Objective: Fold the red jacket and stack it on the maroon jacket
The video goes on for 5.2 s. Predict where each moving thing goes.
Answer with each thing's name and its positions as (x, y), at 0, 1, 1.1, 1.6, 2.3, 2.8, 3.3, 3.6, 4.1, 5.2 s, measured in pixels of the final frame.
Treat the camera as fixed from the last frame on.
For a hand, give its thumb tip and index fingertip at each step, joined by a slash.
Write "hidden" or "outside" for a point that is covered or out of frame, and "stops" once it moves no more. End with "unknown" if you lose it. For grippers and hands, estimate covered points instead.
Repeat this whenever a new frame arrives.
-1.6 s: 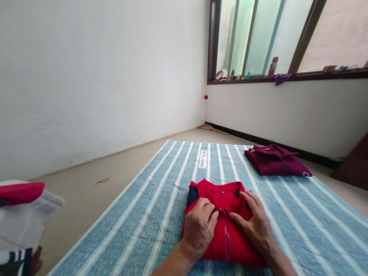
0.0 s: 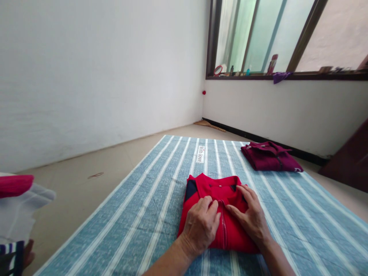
left hand: (216, 211)/(219, 206) (218, 210)/(219, 200) (218, 210)/(219, 200) (218, 209)/(218, 201) (225, 215)/(219, 199) (224, 215)/(225, 198) (223, 212)/(229, 199) (222, 212)/(227, 202) (222, 214)/(227, 203) (221, 215)/(228, 205)
right hand: (229, 203)/(236, 187) (234, 202)/(231, 206) (235, 202)/(232, 207) (236, 201)/(235, 205) (231, 202)/(229, 201) (232, 204)/(230, 211) (239, 201)/(234, 197) (237, 198)/(225, 193) (239, 199)/(230, 201) (233, 203)/(230, 206)

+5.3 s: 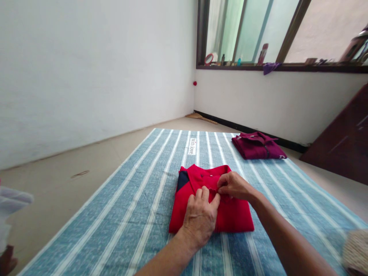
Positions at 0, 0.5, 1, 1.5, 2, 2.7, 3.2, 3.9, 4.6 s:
left hand: (212, 203)/(218, 194) (212, 203)/(217, 196) (213, 203)/(216, 198) (212, 203)/(216, 198) (211, 203)/(217, 193) (203, 192)/(208, 184) (199, 189)/(204, 187) (181, 177)/(180, 184) (182, 170)/(182, 177)
right hand: (222, 192)/(221, 194) (217, 192)/(221, 196) (217, 191)/(220, 195) (216, 190)/(219, 194) (218, 187)/(217, 190) (230, 192)/(229, 191) (226, 195)/(225, 197) (239, 185)/(240, 184) (238, 185)/(238, 181)

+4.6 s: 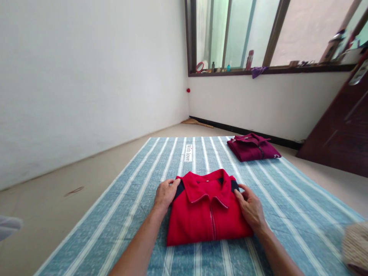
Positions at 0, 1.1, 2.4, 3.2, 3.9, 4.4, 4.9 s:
right hand: (235, 190)/(236, 186) (233, 191)/(231, 180) stops

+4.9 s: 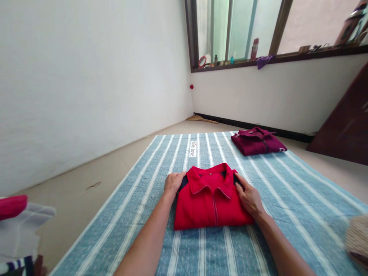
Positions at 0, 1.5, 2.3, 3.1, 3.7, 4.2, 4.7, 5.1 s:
left hand: (184, 172)/(184, 181) (183, 173)/(184, 179) (184, 172)/(185, 181) (184, 187)/(182, 198) (204, 189)/(205, 186) (217, 189)/(216, 188) (213, 190)/(214, 187) (212, 191)/(215, 186)
right hand: (236, 183)/(234, 174) (233, 182)/(231, 171) (233, 180)/(229, 172) (235, 177)/(232, 175) (236, 177)/(231, 176) (235, 177)/(231, 175) (239, 174)/(237, 168) (231, 174)/(223, 178)

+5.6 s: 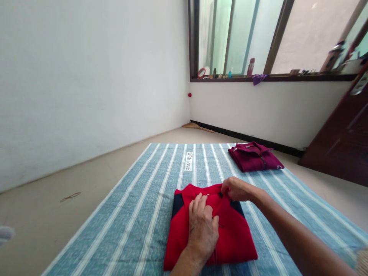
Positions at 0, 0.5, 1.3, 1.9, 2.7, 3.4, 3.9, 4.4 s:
left hand: (212, 217)/(215, 213) (212, 217)/(214, 215) (205, 224)/(206, 207) (203, 229)/(205, 212) (192, 225)/(198, 214) (216, 255)/(218, 249) (215, 253)/(217, 248) (213, 257)/(217, 248)
right hand: (233, 196)/(224, 202) (226, 198)/(224, 203) (221, 213)/(217, 215) (219, 214)/(215, 216) (226, 216)/(221, 216) (225, 223)/(220, 218) (217, 217)/(213, 218) (221, 215)/(219, 220)

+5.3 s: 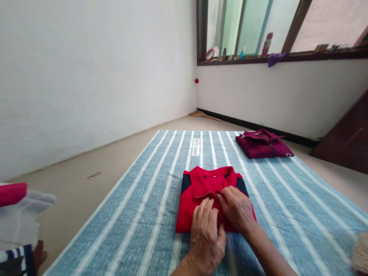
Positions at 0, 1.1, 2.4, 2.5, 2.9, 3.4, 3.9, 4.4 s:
left hand: (216, 222)/(219, 212) (204, 208)/(206, 195) (207, 205)/(211, 192) (208, 204)/(212, 191) (206, 204)/(211, 192) (207, 205)/(212, 191) (202, 192)/(204, 184) (204, 191)/(203, 179)
right hand: (221, 193)/(224, 201) (215, 192)/(221, 199) (218, 194)/(220, 201) (219, 194)/(220, 201) (215, 192)/(220, 199) stops

